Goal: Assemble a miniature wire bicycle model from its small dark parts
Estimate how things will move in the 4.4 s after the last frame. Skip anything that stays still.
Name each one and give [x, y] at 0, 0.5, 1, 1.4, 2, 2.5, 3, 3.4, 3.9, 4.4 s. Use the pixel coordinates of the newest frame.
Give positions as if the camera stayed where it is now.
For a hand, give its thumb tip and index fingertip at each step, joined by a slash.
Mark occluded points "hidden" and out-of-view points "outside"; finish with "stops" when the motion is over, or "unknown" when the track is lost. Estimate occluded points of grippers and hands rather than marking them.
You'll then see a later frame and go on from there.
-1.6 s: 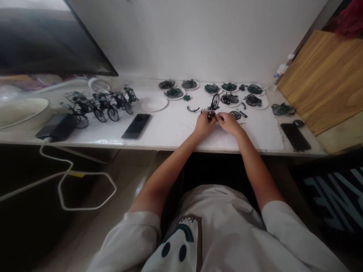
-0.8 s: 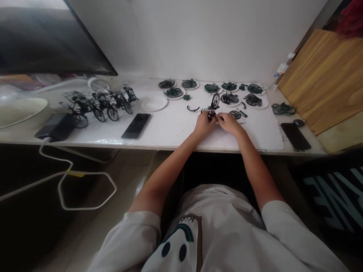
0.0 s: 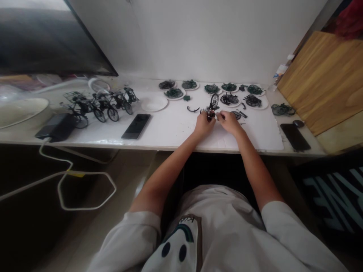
right hand: [216, 114]/[219, 121] [213, 112]/[216, 117] [213, 112]/[214, 116] [213, 112]/[212, 113] [215, 114]/[213, 114] [216, 114]/[213, 115] [215, 115]/[214, 116] [215, 116]/[214, 116] [213, 116]/[217, 116] [217, 109]/[219, 115]

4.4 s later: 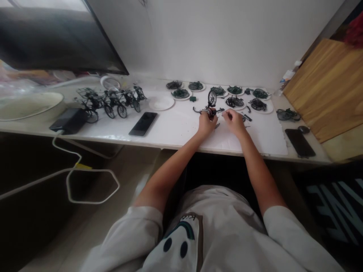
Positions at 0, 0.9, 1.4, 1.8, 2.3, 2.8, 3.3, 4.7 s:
right hand: [223, 111]/[224, 117] [221, 111]/[222, 107] [221, 111]/[221, 110] [218, 103]/[220, 107] [215, 109]/[216, 113] [214, 110]/[218, 113] [220, 113]/[225, 113] [222, 119]/[228, 119]

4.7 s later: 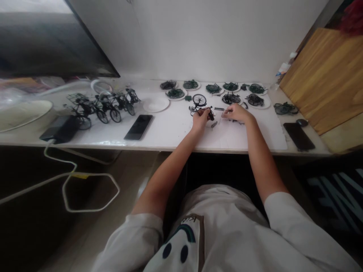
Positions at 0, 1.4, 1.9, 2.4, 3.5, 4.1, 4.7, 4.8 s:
left hand: [210, 109]/[210, 109] [210, 110]/[210, 111] [210, 110]/[210, 111] [210, 109]/[210, 110] [211, 109]/[210, 111] [210, 111]/[211, 111] [216, 112]/[215, 117] [216, 112]/[215, 117]
right hand: [219, 117]/[225, 117] [221, 121]/[223, 120] [221, 119]/[221, 120] [222, 118]/[222, 119] [222, 121]/[222, 121] [221, 119]/[221, 120] [217, 107]/[217, 108] [215, 109]/[216, 109]

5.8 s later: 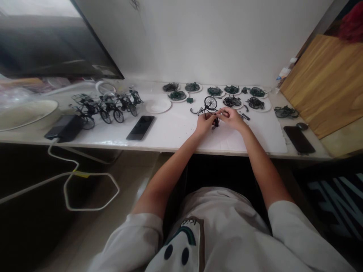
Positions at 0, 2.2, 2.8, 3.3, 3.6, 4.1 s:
left hand: [216, 115]/[215, 119] [214, 115]/[215, 114] [213, 114]/[213, 113] stops
right hand: [214, 114]/[217, 115] [228, 103]/[225, 107] [219, 110]/[221, 112] [218, 110]/[221, 113] [217, 111]/[221, 113] [216, 115]/[219, 113]

